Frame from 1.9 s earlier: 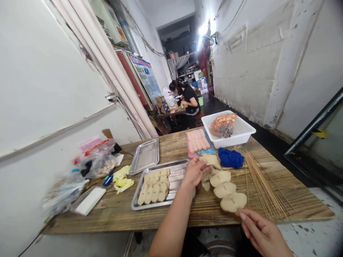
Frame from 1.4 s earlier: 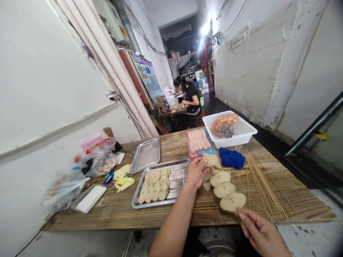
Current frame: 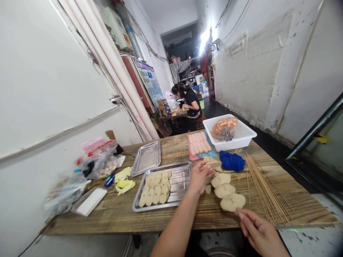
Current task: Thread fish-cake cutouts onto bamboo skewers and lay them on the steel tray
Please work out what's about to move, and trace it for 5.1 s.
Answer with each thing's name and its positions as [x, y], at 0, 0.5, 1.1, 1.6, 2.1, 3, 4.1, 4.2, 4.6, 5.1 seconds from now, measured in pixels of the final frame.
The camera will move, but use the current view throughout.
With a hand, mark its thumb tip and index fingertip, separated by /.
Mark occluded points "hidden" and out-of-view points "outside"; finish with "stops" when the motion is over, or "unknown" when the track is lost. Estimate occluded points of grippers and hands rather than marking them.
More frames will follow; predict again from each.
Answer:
left hand: [212, 165]/[209, 163] [211, 165]/[207, 165] [209, 165]/[205, 165] [212, 166]/[207, 166] [213, 164]/[209, 165] [212, 162]/[214, 163] [214, 162]/[216, 164] [212, 163]/[215, 165] [211, 166]/[211, 167] [215, 167]/[215, 168]
right hand: [238, 212]/[234, 217] [238, 214]/[233, 215] [239, 218]/[232, 213] [240, 217]/[234, 213] [241, 214]/[235, 210] [240, 212]/[234, 207] [239, 211]/[233, 206] [240, 209]/[234, 204] [239, 209]/[234, 205] [237, 216]/[232, 211]

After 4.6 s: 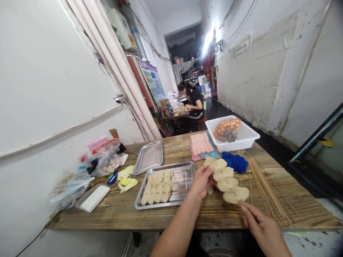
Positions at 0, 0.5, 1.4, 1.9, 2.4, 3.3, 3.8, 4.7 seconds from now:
bamboo skewer loaded with fish-cake slices: [228, 184] [224, 190] [224, 191] [226, 189] [199, 184] [162, 176] stops
oval fish-cake slice: [219, 165] [215, 169] [215, 170] [219, 170] [191, 173] [152, 177] stops
left hand: [214, 166]/[213, 168] [217, 168]/[217, 168] [218, 168]/[217, 165] [214, 170]/[217, 166] [177, 171]/[180, 167] [123, 207]/[126, 205] [178, 191]/[179, 190] [218, 164]/[218, 162]
right hand: [241, 209]/[236, 205] [239, 216]/[234, 211] [240, 218]/[235, 214] [241, 219]/[237, 214] unknown

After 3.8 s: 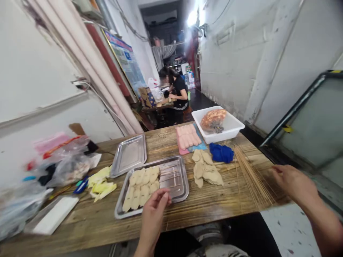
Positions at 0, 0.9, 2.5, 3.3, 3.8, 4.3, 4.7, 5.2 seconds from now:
bamboo skewer: hidden hidden [265, 161] [242, 198] [237, 198] [232, 197] [228, 197] [216, 188]
oval fish-cake slice: hidden [208, 157] [212, 153] [199, 155] [197, 157] stops
left hand: [167, 194]/[168, 191] [207, 157]/[207, 155] [209, 150]/[207, 149] [197, 155]/[193, 154] [195, 158]/[191, 157] stops
right hand: [269, 168]/[270, 170] [265, 178]/[271, 185] [274, 183]/[270, 178] [243, 221]/[236, 209] unknown

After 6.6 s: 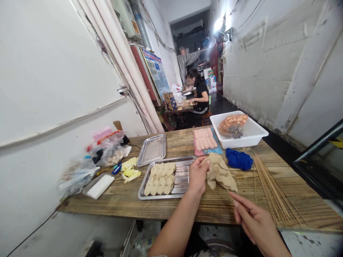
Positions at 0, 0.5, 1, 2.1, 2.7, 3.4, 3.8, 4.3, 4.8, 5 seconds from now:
bamboo skewer: [227, 190] [228, 190] [229, 193] [231, 188] [232, 189] [236, 189] [235, 194] [242, 191] stops
oval fish-cake slice: [213, 159] [215, 161] [214, 162] [222, 166] [225, 165] [234, 174] [232, 174] [244, 183] stops
left hand: [211, 161]/[208, 158] [214, 162]/[211, 160] [213, 161]/[209, 160] [219, 163]/[216, 163] [219, 162]/[219, 162] [232, 171]/[235, 173] [231, 171]/[232, 172] [240, 176]/[241, 177] [244, 181]/[242, 176] [246, 183]/[245, 181]
right hand: [234, 201]/[227, 193] [234, 200]/[227, 192] [233, 203]/[228, 196] [239, 202]/[231, 193] [237, 197]/[230, 192] [237, 195]/[231, 191] [240, 202]/[234, 197] [246, 201]/[240, 196] [248, 197]/[242, 195] [245, 196]/[239, 196]

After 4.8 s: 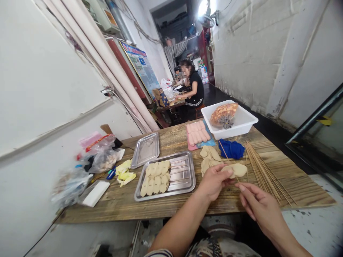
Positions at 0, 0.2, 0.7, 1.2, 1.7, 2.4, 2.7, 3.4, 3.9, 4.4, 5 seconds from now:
bamboo skewer: [237, 179] [236, 180] [246, 178] [250, 181] [251, 181] [253, 182] [253, 182] [252, 183] [254, 184] stops
oval fish-cake slice: [235, 171] [233, 171] [244, 170] [248, 173] [249, 174] [251, 175] [251, 175] [250, 176] stops
oval fish-cake slice: hidden hidden hidden hidden hidden hidden hidden hidden hidden [221, 167] [220, 157]
left hand: [234, 171]/[233, 166] [236, 173]/[236, 171] [212, 157]/[212, 153] [219, 163]/[220, 164] [222, 169]/[227, 160] [224, 186]/[230, 186] [210, 179]/[214, 180] [225, 168]/[217, 162] [226, 173]/[222, 164] [229, 172]/[223, 166] [220, 156]/[215, 156]
right hand: [240, 186]/[235, 185] [236, 186]/[232, 186] [248, 186]/[243, 184] [252, 189]/[247, 187] [253, 189]/[248, 187] [257, 190]/[251, 189] [256, 190]/[251, 189] [255, 191]/[250, 191] [257, 192]/[252, 191] [257, 192]/[252, 191] [259, 195]/[253, 192]

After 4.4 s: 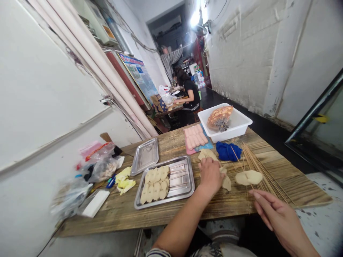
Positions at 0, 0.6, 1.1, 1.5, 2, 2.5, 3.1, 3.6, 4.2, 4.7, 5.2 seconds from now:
bamboo skewer: [251, 185] [251, 186] [237, 197] [236, 198] [236, 198] [236, 195] [234, 196] [234, 195] [234, 193] [236, 193] [239, 191]
oval fish-cake slice: [249, 178] [248, 179] [233, 190] [232, 191] [233, 191] [232, 189] [230, 192] [232, 191] [231, 190] [233, 189] [235, 188]
oval fish-cake slice: [219, 170] [216, 160] [205, 155] [205, 155] [207, 155] [207, 156] [207, 157] [208, 159] [208, 160] [210, 159] [211, 158]
left hand: [226, 174]/[221, 169] [215, 159]/[212, 159] [207, 157]/[205, 155] [206, 156]/[205, 154] [209, 159]/[209, 155] [209, 160]/[210, 156] [210, 159]/[209, 157] [208, 158]/[207, 158] [210, 159]/[208, 159] stops
right hand: [253, 194]/[249, 192] [255, 197]/[250, 194] [242, 208]/[236, 206] [242, 209]/[235, 206] [243, 210]/[235, 206] [241, 207]/[234, 203] [243, 209]/[234, 200] [243, 211]/[236, 203] [243, 209]/[237, 201] [245, 208]/[238, 200] [248, 207]/[240, 198]

